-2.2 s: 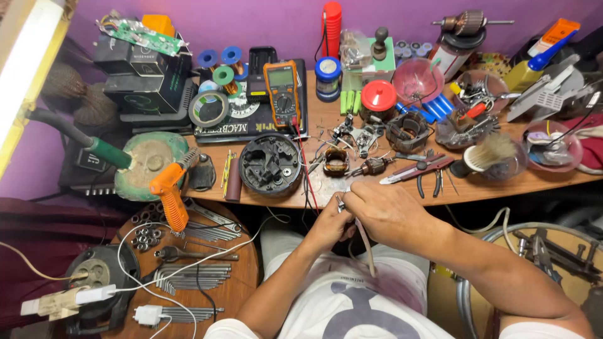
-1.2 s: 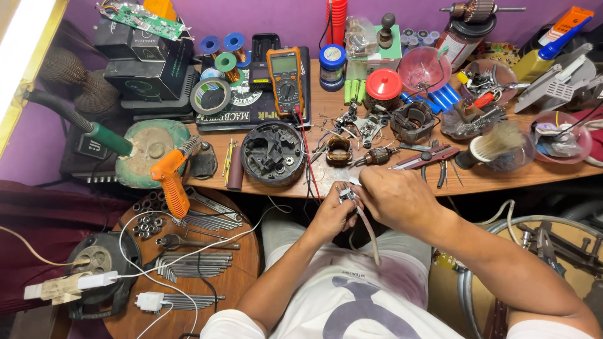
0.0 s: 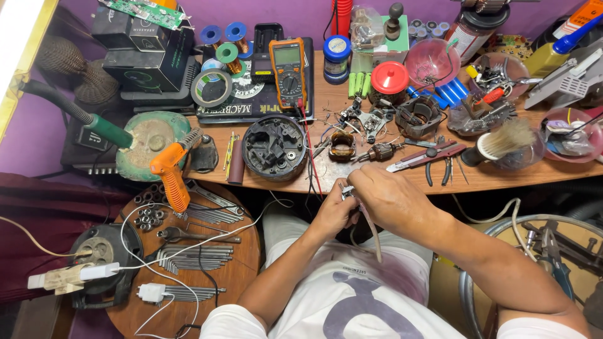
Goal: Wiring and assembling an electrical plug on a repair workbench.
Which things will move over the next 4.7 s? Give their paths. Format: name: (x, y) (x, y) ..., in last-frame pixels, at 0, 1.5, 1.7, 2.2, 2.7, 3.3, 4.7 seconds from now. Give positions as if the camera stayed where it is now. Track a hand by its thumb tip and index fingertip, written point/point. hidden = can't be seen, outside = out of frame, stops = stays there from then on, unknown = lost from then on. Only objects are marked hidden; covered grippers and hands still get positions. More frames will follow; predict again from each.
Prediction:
white electrical plug with attached cord: (348, 191) (340, 196) (343, 198) (344, 200) (336, 195) (341, 195) (355, 225)
slim metal screwdriver: hidden hidden hidden hidden (378, 189) hidden (393, 207)
left hand: (356, 202)/(355, 191) (347, 203)/(347, 189) (350, 204)/(350, 192) (353, 208)/(352, 196) (344, 201)/(342, 187) (330, 196)/(344, 185) (349, 211)/(364, 217)
right hand: (357, 194)/(358, 190) (350, 195)/(352, 192) (352, 197)/(350, 190) (351, 194)/(352, 189) (368, 191)/(378, 170) (355, 217)/(359, 206) (401, 196)/(404, 186)

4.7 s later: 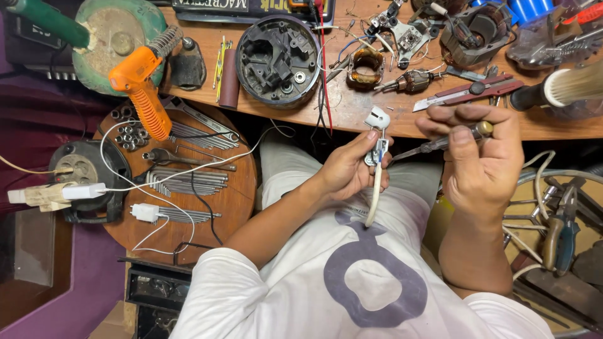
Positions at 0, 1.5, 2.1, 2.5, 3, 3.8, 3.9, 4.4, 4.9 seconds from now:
white electrical plug with attached cord: (377, 152) (372, 158) (372, 159) (370, 156) (368, 156) (365, 156) (365, 157) (365, 152) (363, 146)
slim metal screwdriver: (443, 142) (417, 149) (414, 150) (393, 150) hidden hidden hidden hidden hidden
left hand: (373, 134)/(390, 143) (367, 138)/(388, 145) (368, 137)/(388, 145) (365, 135)/(382, 145) (370, 135)/(387, 144) (363, 134)/(380, 154) (364, 135)/(379, 153) (364, 132)/(381, 143) (366, 123)/(377, 135)
right hand: (462, 130)/(468, 115) (419, 151)/(435, 141) (414, 152)/(429, 142) (389, 162)/(388, 132) (385, 147)/(394, 159) (386, 155)/(372, 137) (385, 149)/(383, 142) (371, 153)/(387, 140) (373, 145)/(382, 131)

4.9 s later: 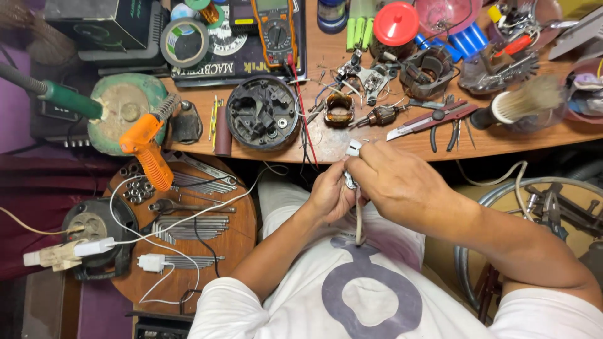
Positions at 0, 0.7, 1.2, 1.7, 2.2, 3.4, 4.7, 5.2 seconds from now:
white electrical plug with attached cord: (351, 180) (353, 168) (354, 170) (354, 169) (348, 157) (339, 149) (364, 140) (358, 153)
slim metal screwdriver: hidden hidden hidden hidden (359, 158) (430, 135) (430, 120) (402, 144)
left hand: (350, 159)/(361, 169) (353, 150)/(363, 162) (354, 149)/(365, 157) (353, 146)/(366, 160) (340, 139)/(357, 142) (329, 136)/(347, 131) (355, 126)/(371, 125) (344, 143)/(360, 135)
right hand: (351, 178)/(356, 164) (352, 162)/(365, 160) (355, 169)/(359, 160) (358, 162)/(368, 161) (355, 153)/(363, 146) (434, 146)/(438, 150) (410, 140)/(426, 121) (372, 178)/(376, 166)

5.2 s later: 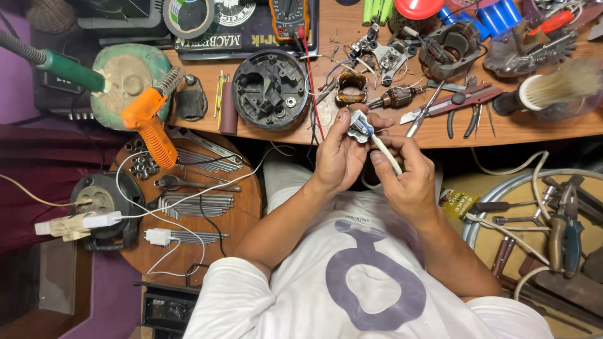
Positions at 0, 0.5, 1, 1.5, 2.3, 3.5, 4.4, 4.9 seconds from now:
white electrical plug with attached cord: (360, 126) (357, 133) (354, 142) (355, 146) (353, 138) (353, 144) (356, 154) (355, 156)
left hand: (346, 115)/(363, 107) (345, 126)/(353, 108) (340, 134)/(349, 126) (348, 141)/(362, 136) (347, 147)/(353, 125) (348, 149)/(354, 133) (357, 160)/(366, 143) (364, 161)/(374, 149)
right hand: (374, 153)/(379, 141) (374, 157)/(376, 143) (372, 155)/(372, 150) (373, 154)/(374, 150) (368, 154)/(370, 144) (368, 150)/(366, 146) (382, 154)/(373, 149) (362, 152)/(358, 148)

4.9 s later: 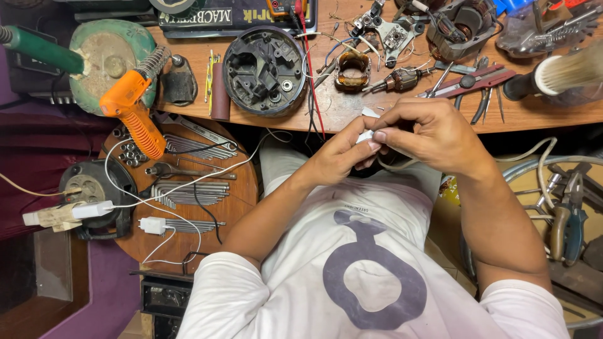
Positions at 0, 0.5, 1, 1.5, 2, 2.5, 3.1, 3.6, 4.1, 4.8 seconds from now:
white electrical plug with attached cord: (367, 137) (364, 125) (364, 123) (363, 125) (362, 121) (365, 120) (374, 128) (373, 136) (371, 130) (363, 131)
left hand: (376, 143)/(387, 130) (362, 121)/(374, 113) (364, 120)/(376, 112) (364, 124)/(373, 114) (360, 122)/(370, 110) (361, 115)/(373, 105) (373, 123)/(380, 125) (373, 133)/(380, 132) (369, 131)/(380, 125) (360, 134)/(373, 122)
right hand: (375, 134)/(371, 129) (383, 122)/(375, 116) (378, 127)/(375, 117) (376, 122)/(371, 113) (372, 130)/(374, 123) (388, 117)/(389, 109) (387, 133)/(385, 114) (386, 139)/(390, 132) (380, 139)/(392, 142) (374, 151)/(376, 140)

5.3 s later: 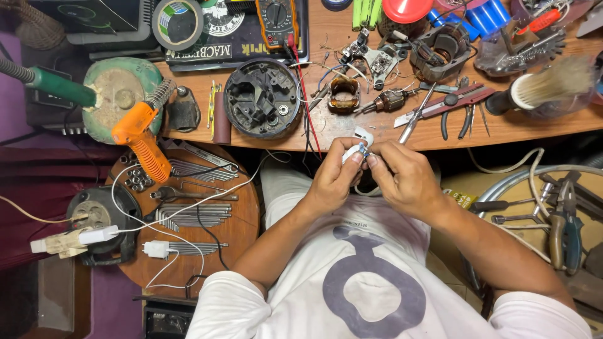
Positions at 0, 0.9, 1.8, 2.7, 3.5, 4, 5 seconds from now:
white electrical plug with attached cord: (356, 153) (355, 146) (363, 161) (376, 155) (378, 154) (374, 157) (386, 162)
left hand: (356, 158)/(364, 146) (351, 149)/(361, 136) (361, 158)/(373, 155) (378, 149)/(379, 152) (375, 178)/(385, 131) (384, 174)/(381, 136) (388, 166)/(390, 147)
right hand: (369, 156)/(364, 156) (381, 152)/(380, 146) (389, 164)/(393, 169) (388, 170)/(386, 131) (393, 156)/(391, 142) (391, 156)/(396, 137) (394, 158)/(396, 151)

